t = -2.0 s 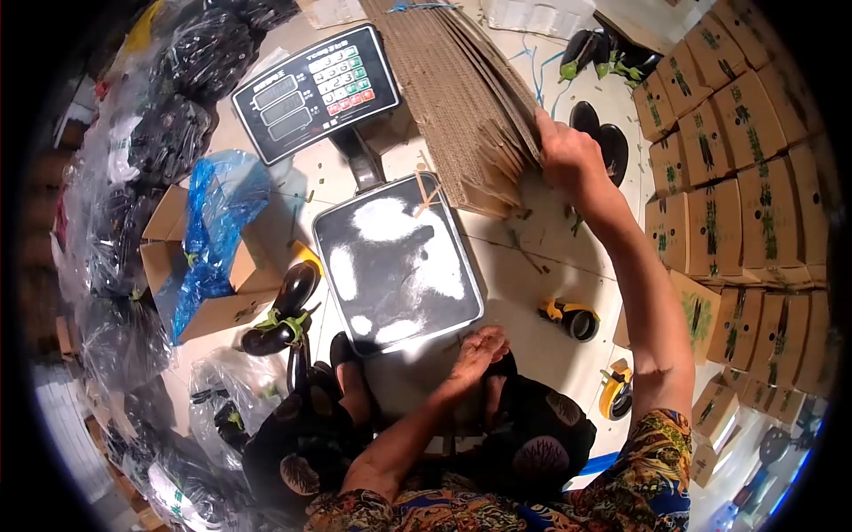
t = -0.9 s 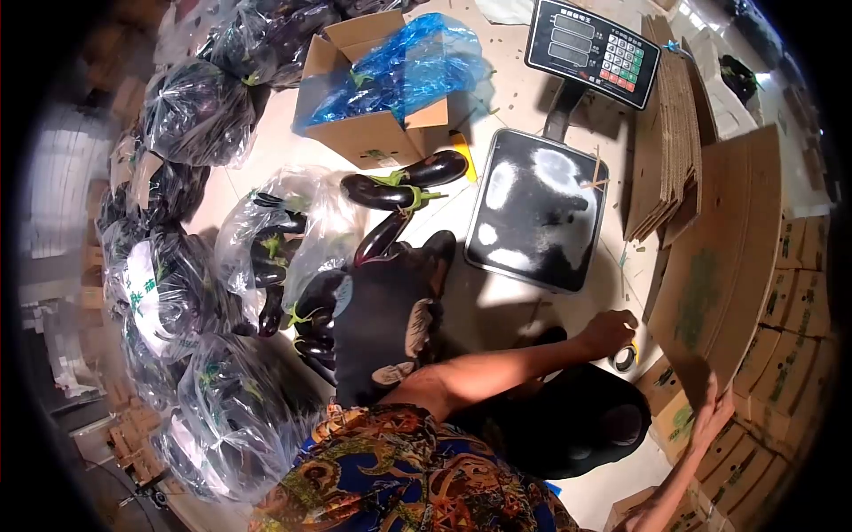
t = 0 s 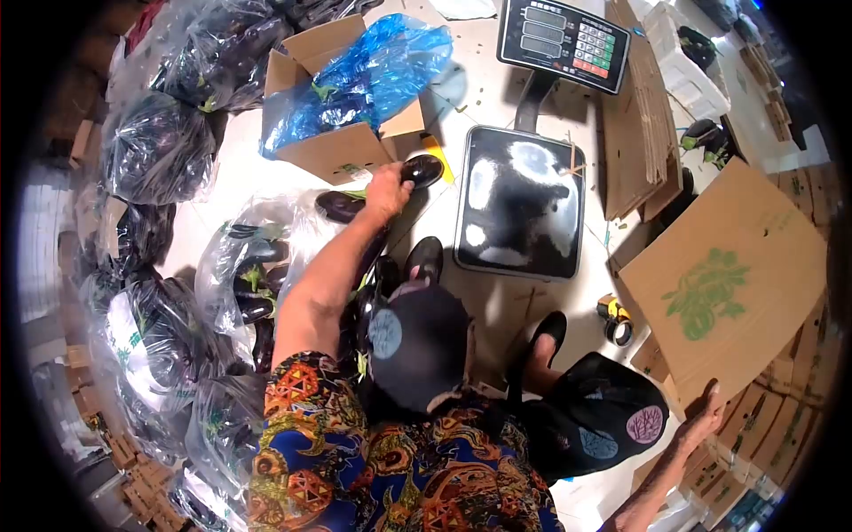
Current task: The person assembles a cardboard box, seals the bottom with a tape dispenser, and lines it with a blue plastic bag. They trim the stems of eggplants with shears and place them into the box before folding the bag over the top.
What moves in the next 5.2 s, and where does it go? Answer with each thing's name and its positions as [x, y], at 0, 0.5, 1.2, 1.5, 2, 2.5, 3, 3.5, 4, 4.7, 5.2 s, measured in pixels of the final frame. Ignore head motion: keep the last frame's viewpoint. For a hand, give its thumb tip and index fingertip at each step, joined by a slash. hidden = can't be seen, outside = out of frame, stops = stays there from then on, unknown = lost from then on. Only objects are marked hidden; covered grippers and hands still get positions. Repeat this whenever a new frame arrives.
cardboard box with green print: [719, 279] [676, 278] [674, 280] [674, 284] [683, 288] stops
large blemished eggplant: [418, 172] [428, 171] [393, 166] [385, 161] [496, 120] [631, 143] [665, 150] [674, 147] [684, 134] [684, 155] [642, 158]
left hand: [410, 184]/[402, 168] [429, 188]/[415, 152] [348, 132]/[404, 120] [330, 125]/[378, 112] [501, 79]/[496, 70] [616, 121]/[591, 57] [614, 233]/[674, 215] [699, 216]/[672, 81] [714, 243]/[710, 129] [698, 224]/[668, 128] [686, 253]/[676, 210]
right hand: [718, 387]/[719, 379] [692, 342]/[692, 340] [692, 344]/[692, 343] [694, 350]/[692, 346] [612, 269]/[641, 198] [716, 195]/[665, 161] [735, 216]/[698, 192] [749, 227]/[712, 190] [711, 233]/[760, 204] [734, 221]/[709, 201] [689, 224]/[668, 196]

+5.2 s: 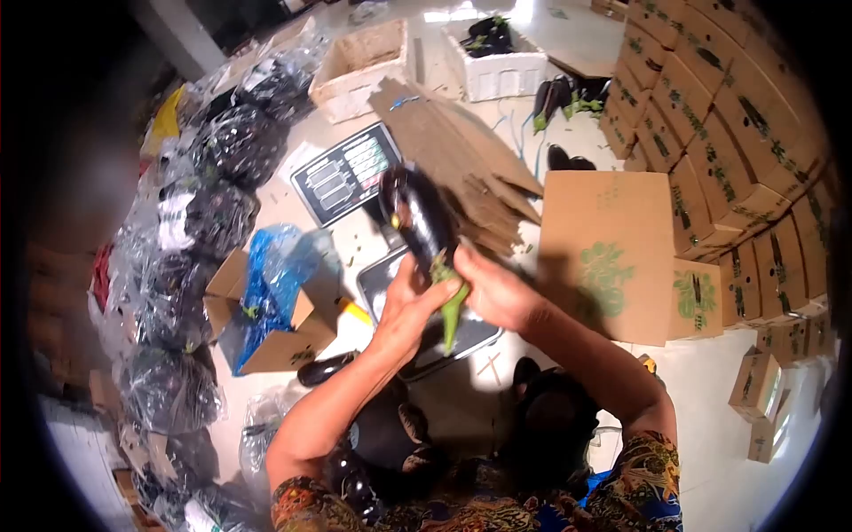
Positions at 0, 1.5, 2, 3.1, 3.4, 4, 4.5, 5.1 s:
cardboard box with green print: [606, 253] [605, 256] [612, 258] [427, 352] [431, 316] [406, 306] [409, 309] [413, 311]
left hand: [457, 283]/[445, 251] [477, 343]/[480, 332] [457, 337]/[453, 314] [328, 296]/[305, 257] [299, 312]/[290, 273] [318, 287]/[303, 240] [374, 375]/[369, 308] [266, 321]/[327, 302]
right hand: [459, 252]/[434, 247] [647, 330]/[649, 332] [658, 283]/[653, 275] [440, 395]/[445, 364] [528, 279]/[523, 269] [454, 282]/[478, 235] [432, 280]/[444, 232] [439, 306]/[443, 245]

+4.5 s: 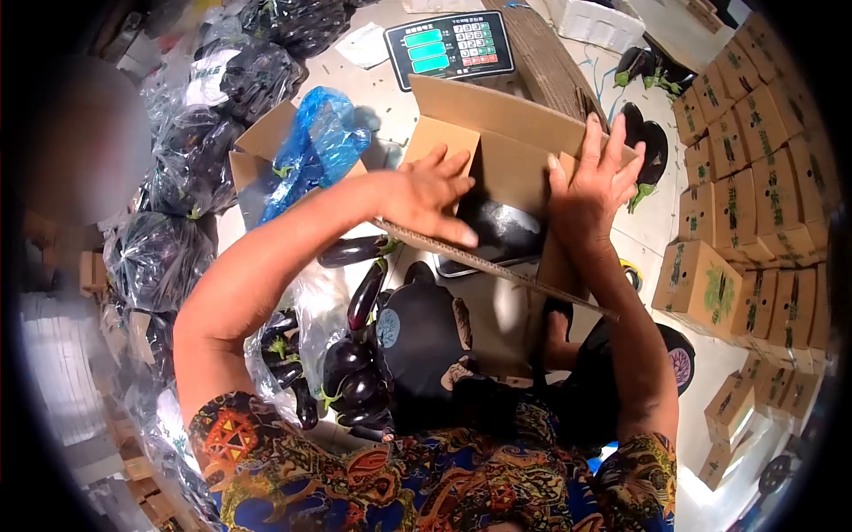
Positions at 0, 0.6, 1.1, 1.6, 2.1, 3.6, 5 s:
cardboard box with green print: [495, 193] [512, 196] [504, 201] [489, 206] [498, 213] [514, 223] [478, 226]
yellow tape dispenser: [630, 277] [630, 277] [630, 277] [630, 277] [630, 277] [714, 221] [527, 178]
left hand: [467, 247]/[467, 174] [372, 140]/[434, 149] [410, 141]/[393, 134] [418, 114]/[424, 114] [427, 129]/[427, 128] [436, 138]/[436, 136] [416, 130]/[440, 128]
right hand: [555, 163]/[593, 119] [549, 193]/[592, 129] [590, 173]/[587, 158] [536, 256]/[542, 203] [619, 206]/[610, 178] [725, 239]/[711, 215] [509, 213]/[525, 160]

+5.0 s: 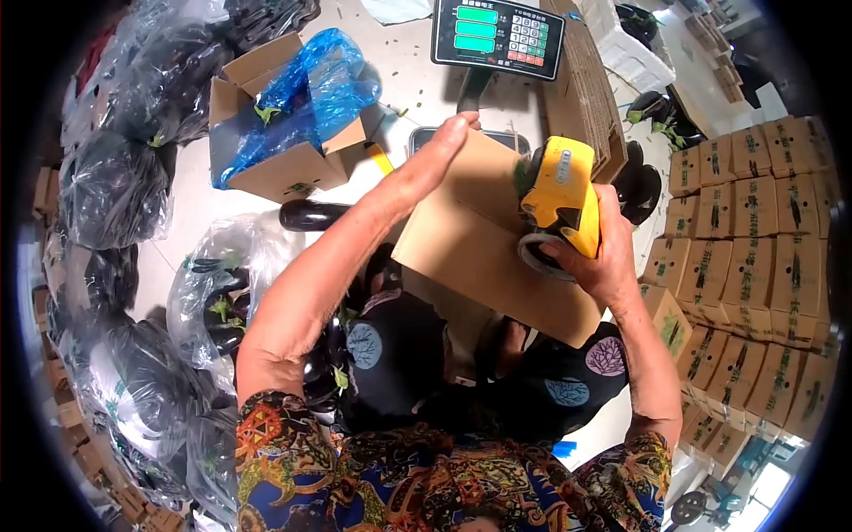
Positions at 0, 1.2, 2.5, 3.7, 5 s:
cardboard box with green print: [493, 239] [484, 253] [485, 238] [525, 247] [531, 245]
yellow tape dispenser: [559, 206] [494, 194] [470, 184] [651, 314] [581, 297]
left hand: [463, 117]/[478, 119] [458, 157]/[460, 179] [424, 168]/[422, 173] [492, 138]/[467, 105] [499, 138]/[476, 107]
right hand: [543, 243]/[574, 194] [516, 248]/[541, 184] [521, 234]/[538, 187] [629, 335]/[651, 302] [553, 291]/[559, 280]

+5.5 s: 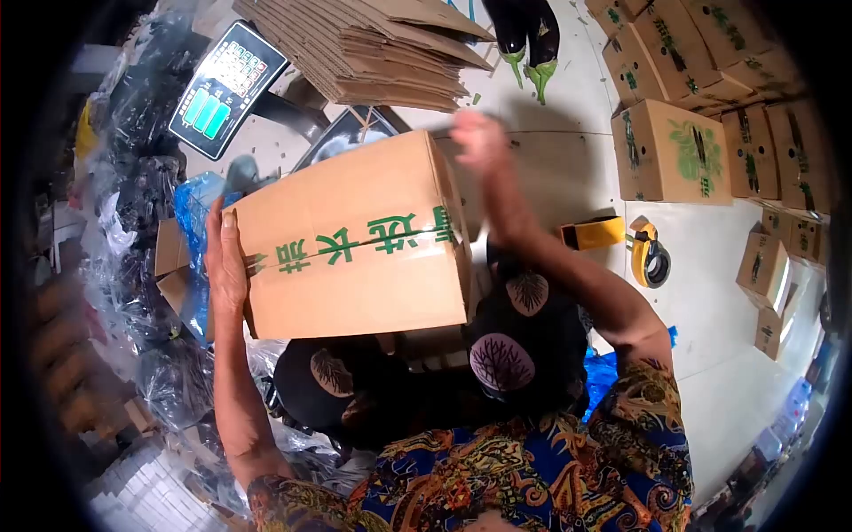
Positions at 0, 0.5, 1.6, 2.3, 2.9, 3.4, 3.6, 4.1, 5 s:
cardboard box with green print: [349, 242] [325, 248] [303, 275] [358, 258] [369, 265] [344, 257] [359, 261] [371, 264] [371, 264]
left hand: [227, 214]/[223, 197] [194, 255]/[211, 244] [234, 259]/[235, 230] [278, 264]/[302, 253] [316, 288]/[344, 281] [274, 372]/[278, 367] [310, 370]/[312, 366] [349, 388]/[345, 378] [248, 344]/[248, 335]
right hand: [467, 142]/[460, 119] [419, 180]/[406, 186] [351, 227]/[351, 155] [449, 166]/[451, 160] [491, 185]/[486, 171] [423, 263]/[448, 185] [438, 275]/[477, 210] [631, 206]/[639, 195] [623, 354]/[624, 353]

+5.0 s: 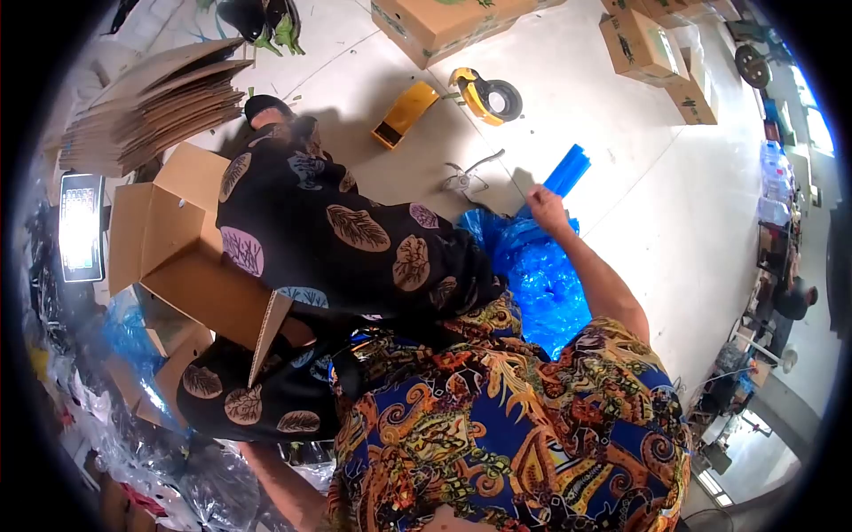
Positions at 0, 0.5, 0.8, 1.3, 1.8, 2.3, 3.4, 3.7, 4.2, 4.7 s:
blue plastic bag: [513, 237] [506, 229] [480, 172] [69, 212] [137, 242] [161, 332] [173, 383] [186, 385] [130, 369] [136, 344]
left hand: [205, 399]/[203, 392] [137, 372]/[134, 355] [208, 285]/[170, 234] [139, 256]/[131, 223] [188, 312]/[178, 282] [129, 281]/[131, 281] [148, 391]/[140, 368] [146, 422]/[135, 400] [88, 386]/[89, 375] [139, 409]/[145, 401]
right hand: [527, 195]/[529, 194] [524, 210]/[522, 209] [515, 130]/[524, 130] unknown

